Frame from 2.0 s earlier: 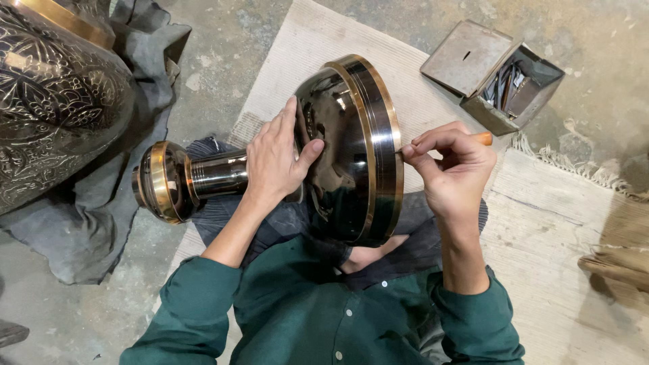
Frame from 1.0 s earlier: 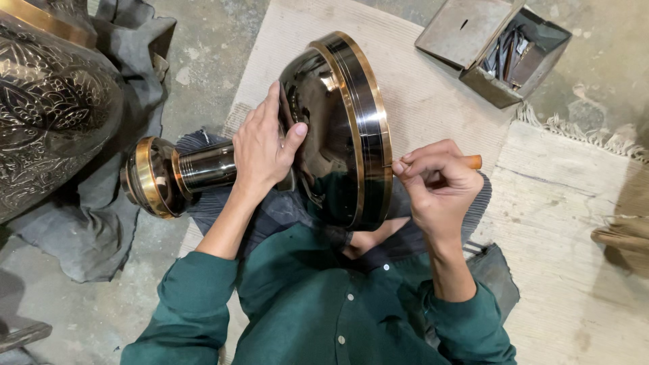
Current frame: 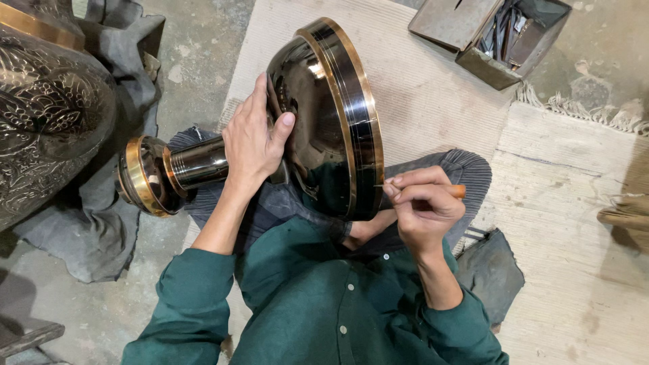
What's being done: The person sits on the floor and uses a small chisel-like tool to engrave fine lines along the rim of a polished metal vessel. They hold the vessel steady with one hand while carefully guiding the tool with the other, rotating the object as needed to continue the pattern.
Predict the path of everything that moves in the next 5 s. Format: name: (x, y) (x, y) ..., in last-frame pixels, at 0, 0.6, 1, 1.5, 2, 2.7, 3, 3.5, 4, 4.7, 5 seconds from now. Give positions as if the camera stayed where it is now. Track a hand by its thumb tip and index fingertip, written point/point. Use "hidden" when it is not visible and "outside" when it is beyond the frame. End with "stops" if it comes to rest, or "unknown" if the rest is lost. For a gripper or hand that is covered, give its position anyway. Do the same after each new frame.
small engraving chisel with orange handle: (422, 189) (419, 206) (423, 202) (404, 202) (454, 93) (420, 54) (420, 55) (421, 65) (419, 58) (427, 92) (429, 106)
left hand: (294, 114)/(259, 73) (296, 114)/(259, 72) (294, 115)/(258, 72) (303, 121)/(262, 75) (301, 113)/(264, 87) stops
right hand: (388, 184)/(397, 196) (384, 202)/(394, 214) (396, 198)/(401, 204) (378, 206)/(378, 206) (422, 93)/(420, 79) (380, 63)/(390, 29) (380, 65)/(388, 34) (380, 75)/(390, 47) (378, 69)/(385, 43) (385, 100)/(396, 83) (387, 110)/(397, 96)

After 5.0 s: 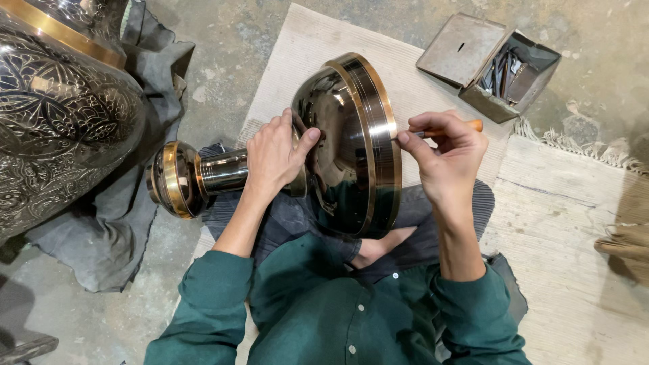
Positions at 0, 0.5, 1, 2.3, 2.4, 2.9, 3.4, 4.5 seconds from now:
small engraving chisel with orange handle: (437, 133) (438, 154) (438, 171) (431, 210) (431, 211) (435, 211) (409, 221) (434, 92)
left hand: (318, 133)/(283, 110) (318, 132)/(285, 110) (317, 132)/(285, 111) (317, 130)/(284, 108) (317, 129)/(283, 107) (318, 130)/(284, 108) (315, 147)/(284, 110) (317, 137)/(283, 105)
right hand: (399, 135)/(409, 123) (404, 154)/(413, 149) (406, 168)/(415, 166) (402, 203)/(411, 206) (402, 205)/(410, 207) (408, 205)/(415, 204) (384, 218)/(387, 226) (396, 90)/(412, 56)

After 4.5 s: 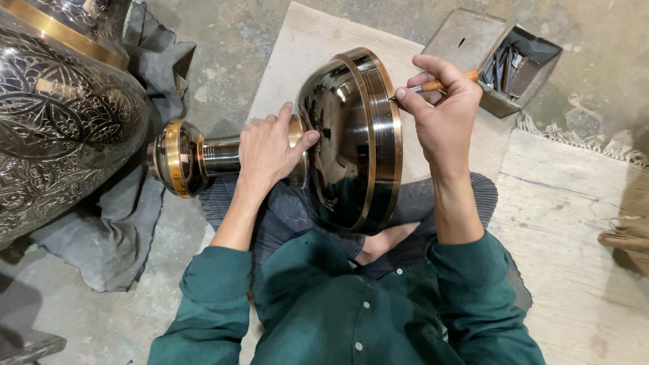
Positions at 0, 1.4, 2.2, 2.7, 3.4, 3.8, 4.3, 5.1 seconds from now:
small engraving chisel with orange handle: (433, 86) (433, 91) (435, 96) (438, 116) (439, 126) (439, 140) (438, 158) (435, 185)
right hand: (395, 85)/(410, 52) (396, 91)/(405, 78) (397, 97)/(406, 87) (401, 118)/(411, 110) (404, 125)/(411, 122) (404, 140)/(412, 139) (404, 154)/(413, 155) (403, 177)/(411, 181)

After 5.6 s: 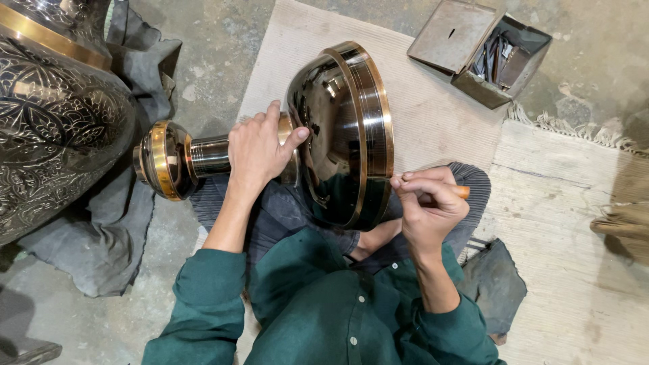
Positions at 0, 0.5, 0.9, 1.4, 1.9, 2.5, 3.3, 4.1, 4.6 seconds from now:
small engraving chisel with orange handle: (427, 186) (425, 194) (424, 200) (391, 224) (414, 182) (435, 88) (441, 102) (426, 87) (427, 90)
left hand: (309, 131)/(273, 103) (309, 130)/(273, 103) (307, 130)/(272, 103) (293, 147)/(261, 117) (293, 146)/(259, 124) stops
right hand: (396, 178)/(404, 184) (394, 186)/(401, 192) (392, 190)/(400, 195) (367, 224)/(369, 226) (384, 170)/(392, 193) (397, 82)/(411, 52) (408, 101)/(420, 76) (386, 85)/(392, 71) (384, 83)/(392, 74)

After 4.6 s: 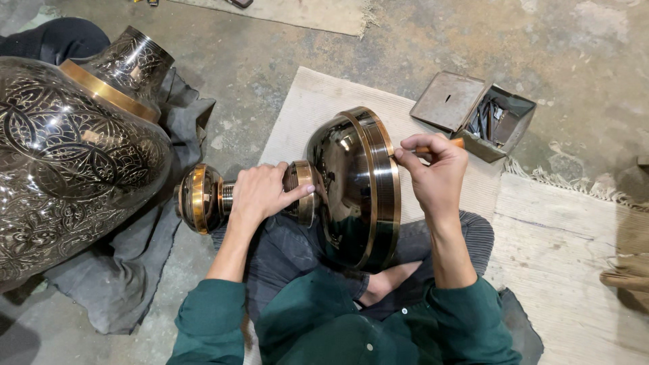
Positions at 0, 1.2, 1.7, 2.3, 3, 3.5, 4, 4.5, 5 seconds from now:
small engraving chisel with orange handle: (427, 149) (432, 170) (432, 180) (432, 182) (433, 197) (432, 210) (430, 224) (428, 237) (432, 240)
right hand: (392, 143)/(399, 136) (403, 172)/(406, 171) (401, 180)/(406, 180) (403, 181)/(406, 182) (403, 193)/(409, 197) (403, 206)/(408, 213) (402, 219)/(408, 227) (402, 231)/(405, 240) (407, 236)/(411, 240)

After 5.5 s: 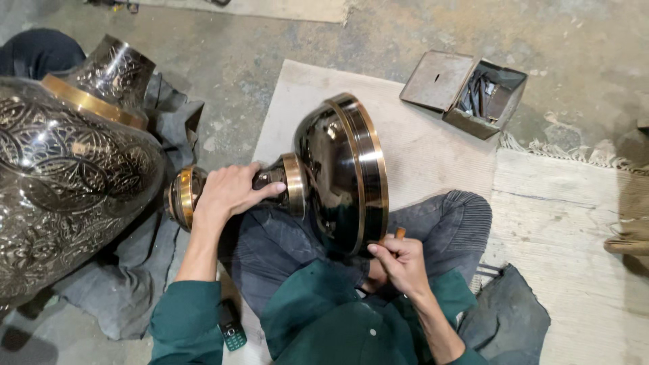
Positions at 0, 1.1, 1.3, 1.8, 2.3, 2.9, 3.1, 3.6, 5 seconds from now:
small engraving chisel with orange handle: (394, 247) (393, 119) (392, 121) (396, 127) (401, 143) (408, 160) (410, 166) (412, 179) (414, 211)
left hand: (283, 188)/(261, 167) (285, 199)/(255, 178) (284, 200)/(255, 176) (285, 200)/(255, 175) (285, 201)/(256, 177) (286, 201)/(256, 176) (286, 201)/(255, 179) stops
right hand: (370, 244)/(378, 256) (359, 125)/(364, 97) (358, 126)/(364, 102) (364, 134)/(367, 121) (372, 149)/(376, 140) (379, 163)/(382, 159) (381, 168)/(386, 165) (385, 180)/(389, 179) (387, 209)/(393, 214)

